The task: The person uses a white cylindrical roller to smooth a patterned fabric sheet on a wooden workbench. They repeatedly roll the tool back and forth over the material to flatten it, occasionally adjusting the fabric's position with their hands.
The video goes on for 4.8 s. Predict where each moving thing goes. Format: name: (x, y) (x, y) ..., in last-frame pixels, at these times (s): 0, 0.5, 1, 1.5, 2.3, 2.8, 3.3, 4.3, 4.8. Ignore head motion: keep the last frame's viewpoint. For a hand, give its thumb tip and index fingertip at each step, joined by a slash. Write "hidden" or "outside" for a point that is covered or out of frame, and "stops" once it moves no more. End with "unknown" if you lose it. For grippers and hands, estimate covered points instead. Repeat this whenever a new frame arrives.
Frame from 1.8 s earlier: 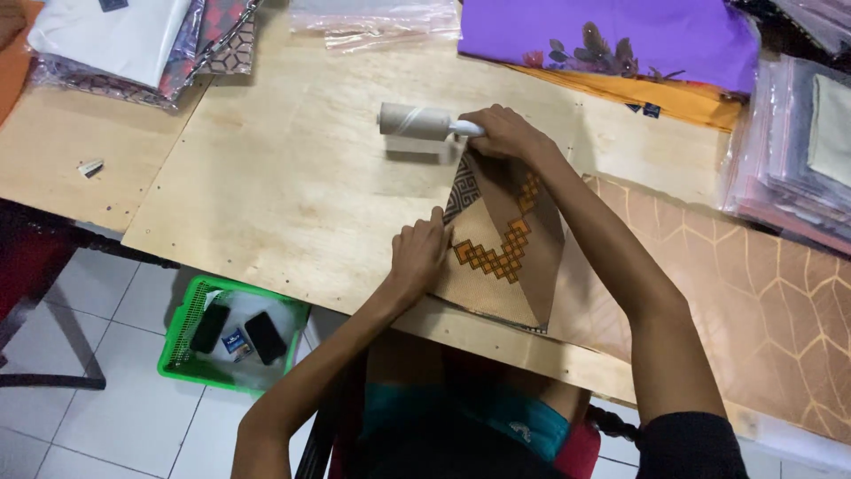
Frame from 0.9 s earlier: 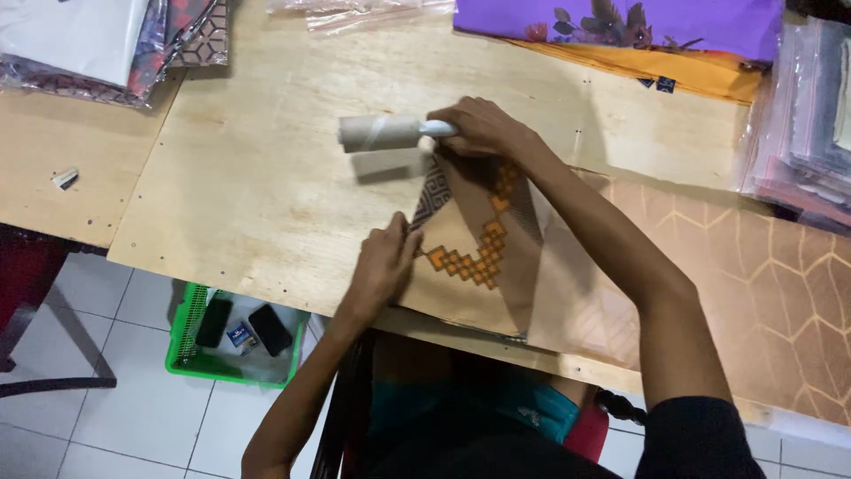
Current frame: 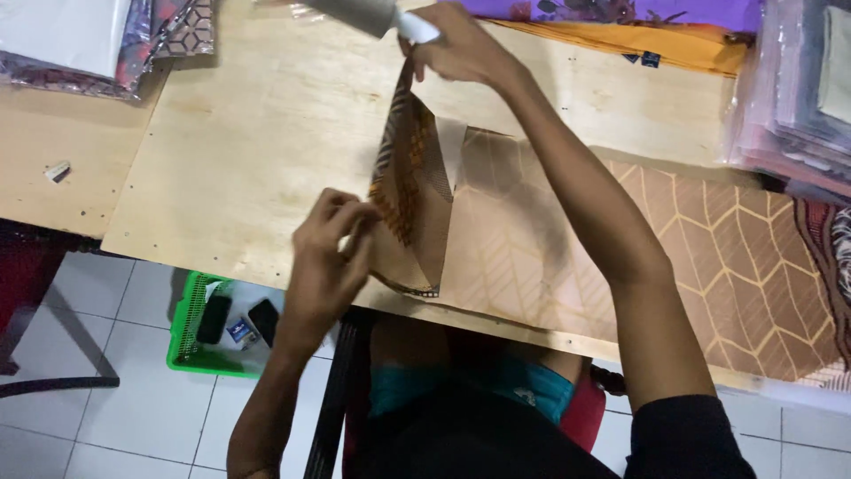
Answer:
white lint roller: (372, 13) (561, 28) (611, 44) (573, 100) (585, 99) (505, 178) (495, 153) (497, 198) (510, 320)
brown patterned fabric: (612, 250) (669, 268) (682, 265) (675, 257) stops
left hand: (368, 229)/(383, 215) (467, 245)/(482, 241) (570, 279)/(570, 278) (573, 302)/(584, 297) (583, 334)/(594, 298) (549, 351)/(586, 298) (548, 349)/(585, 296) (537, 161)/(545, 153) (522, 191)/(526, 174)
right hand: (423, 63)/(409, 59) (549, 66)/(536, 68) (605, 98)/(607, 106) (594, 150)/(597, 142) (597, 148)/(605, 137) (538, 196)/(547, 184) (534, 171)/(535, 153) (534, 220)/(533, 209) (556, 364)/(551, 331)

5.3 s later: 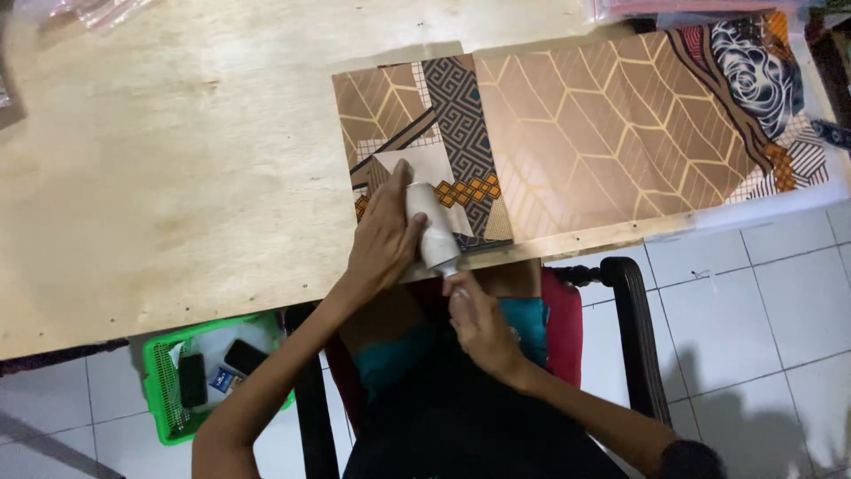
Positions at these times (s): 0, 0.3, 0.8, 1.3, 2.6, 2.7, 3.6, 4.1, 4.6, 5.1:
white lint roller: (435, 234) (536, 215) (423, 141) (487, 135) (542, 82) (558, 107) (538, 206) (532, 208) (595, 147) (583, 62)
left hand: (425, 213)/(403, 160) (439, 223)/(419, 170) (398, 123)/(369, 95) (415, 135)/(394, 93) (410, 118)/(385, 70) (427, 129)/(413, 79) (501, 196)/(494, 122) (501, 201)/(492, 124) (492, 180)/(480, 115) (484, 134)/(470, 69)
right hand: (458, 291)/(444, 291) (532, 280)/(519, 281) (431, 211)/(416, 202) (487, 197)/(474, 193) (533, 138)/(524, 136) (547, 180)/(532, 177) (547, 268)/(535, 261) (539, 269)/(523, 260) (597, 210)/(612, 190) (584, 113)/(594, 101)

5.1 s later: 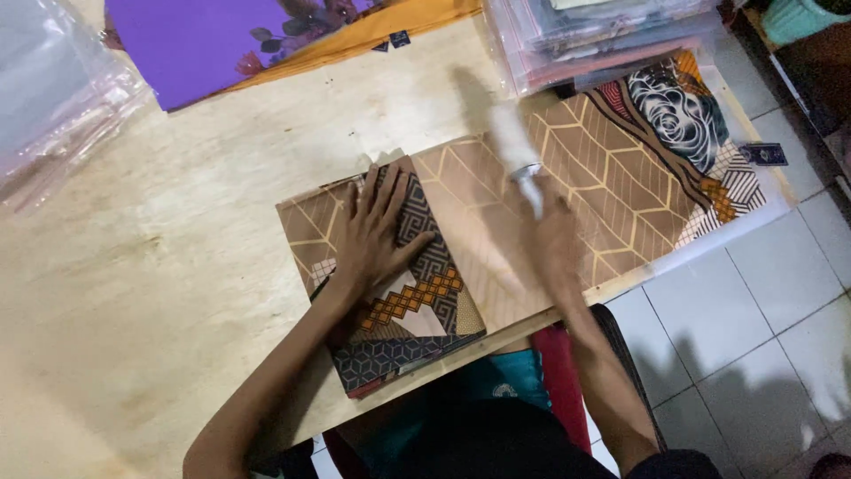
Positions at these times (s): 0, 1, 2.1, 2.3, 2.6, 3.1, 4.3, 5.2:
white lint roller: (515, 148) (455, 186) (487, 272) (584, 226) (489, 272) (498, 303) (608, 274) (488, 302)
left hand: (435, 235)/(408, 176) (437, 238)/(408, 179) (460, 281)/(433, 214) (460, 278)/(435, 213) (458, 279)/(431, 214) (448, 270)/(429, 212) stops
right hand: (526, 197)/(534, 180) (472, 238)/(478, 212) (503, 327)/(509, 301) (582, 277)/(592, 261) (505, 330)/(514, 305) (522, 363)/(530, 341) (603, 333)/(591, 318) (508, 368)/(495, 363)

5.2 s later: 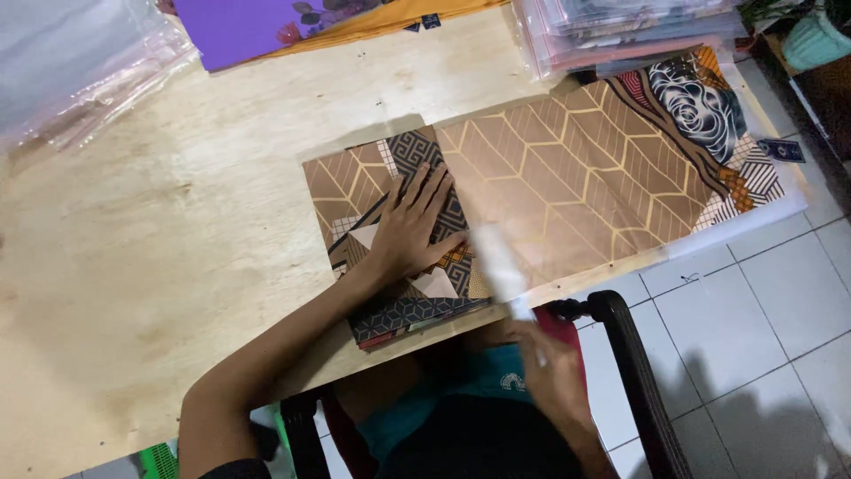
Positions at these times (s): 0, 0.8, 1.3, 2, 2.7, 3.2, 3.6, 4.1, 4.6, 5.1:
white lint roller: (503, 271) (624, 254) (607, 248) (557, 258) (561, 250) (559, 250) (518, 260) (586, 161) (492, 146) (457, 156)
left hand: (467, 236)/(451, 178) (466, 233)/(453, 177) (465, 234)/(452, 176) (466, 232)/(452, 174) (466, 232)/(453, 173) (466, 232)/(454, 174) (466, 231)/(454, 175) (491, 271)/(502, 222) (438, 185)/(420, 135) (439, 188)/(420, 136)
right hand: (520, 337)/(507, 332) (617, 316)/(599, 319) (600, 313)/(588, 306) (557, 324)/(541, 336) (575, 315)/(552, 312) (564, 311)/(545, 314) (529, 326)/(515, 325) (581, 233)/(601, 209) (497, 206)/(503, 186) (483, 207)/(485, 188)

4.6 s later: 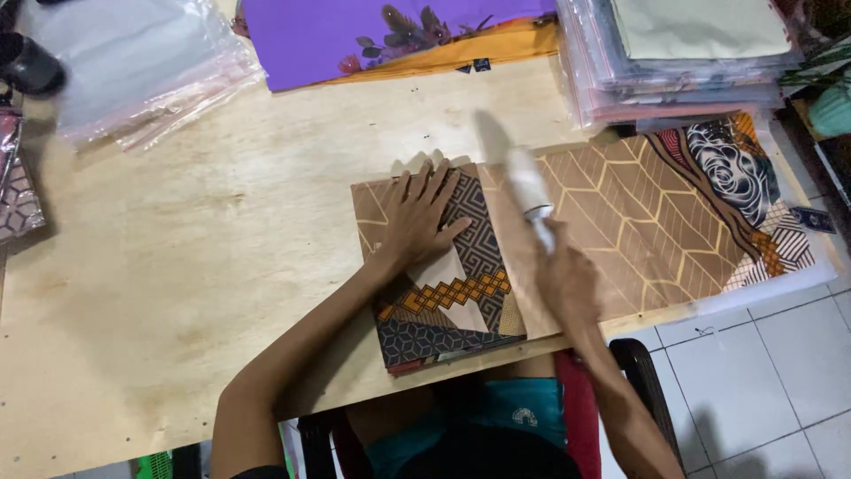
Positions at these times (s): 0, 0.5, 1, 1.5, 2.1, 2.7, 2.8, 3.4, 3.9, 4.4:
white lint roller: (531, 190) (496, 196) (603, 200) (445, 252) (335, 395) (244, 416) (227, 414) (240, 397) (454, 224) (407, 214)
brown patterned fabric: (581, 234) (581, 234) (581, 234) (584, 248) (561, 249) (500, 255) (493, 256) (494, 262) (504, 262) (504, 262)
left hand: (474, 221)/(461, 172) (474, 224)/(460, 173) (414, 189)/(368, 182) (367, 193)/(356, 173) (341, 200)/(338, 178) (277, 211)/(266, 188) (269, 209)/(260, 186) (270, 205)/(254, 180) (407, 246)/(391, 201) (410, 249)/(392, 201)
right hand: (530, 248)/(537, 229) (516, 247)/(519, 229) (582, 267)/(580, 243) (467, 300)/(469, 268) (395, 375)/(376, 349) (317, 394)/(298, 366) (301, 394)/(285, 367) (318, 396)/(292, 370) (462, 284)/(451, 266) (412, 278)/(404, 272)

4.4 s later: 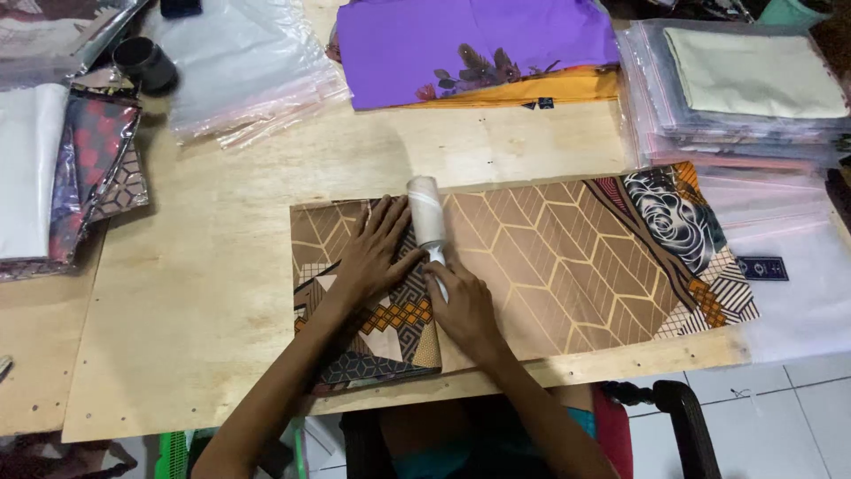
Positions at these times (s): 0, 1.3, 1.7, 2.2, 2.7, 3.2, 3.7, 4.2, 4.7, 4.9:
white lint roller: (427, 218) (517, 208) (447, 220) (534, 204) (531, 204) (462, 221) (466, 226) (548, 213) (529, 207) (552, 209)
right hand: (427, 278)/(421, 272) (513, 261)/(504, 255) (455, 271)/(445, 265) (525, 262)/(516, 254) (520, 259)/(514, 254) (471, 275)/(460, 268) (476, 285)/(462, 276) (534, 265)/(526, 259) (517, 263)/(510, 256) (537, 269)/(529, 263)

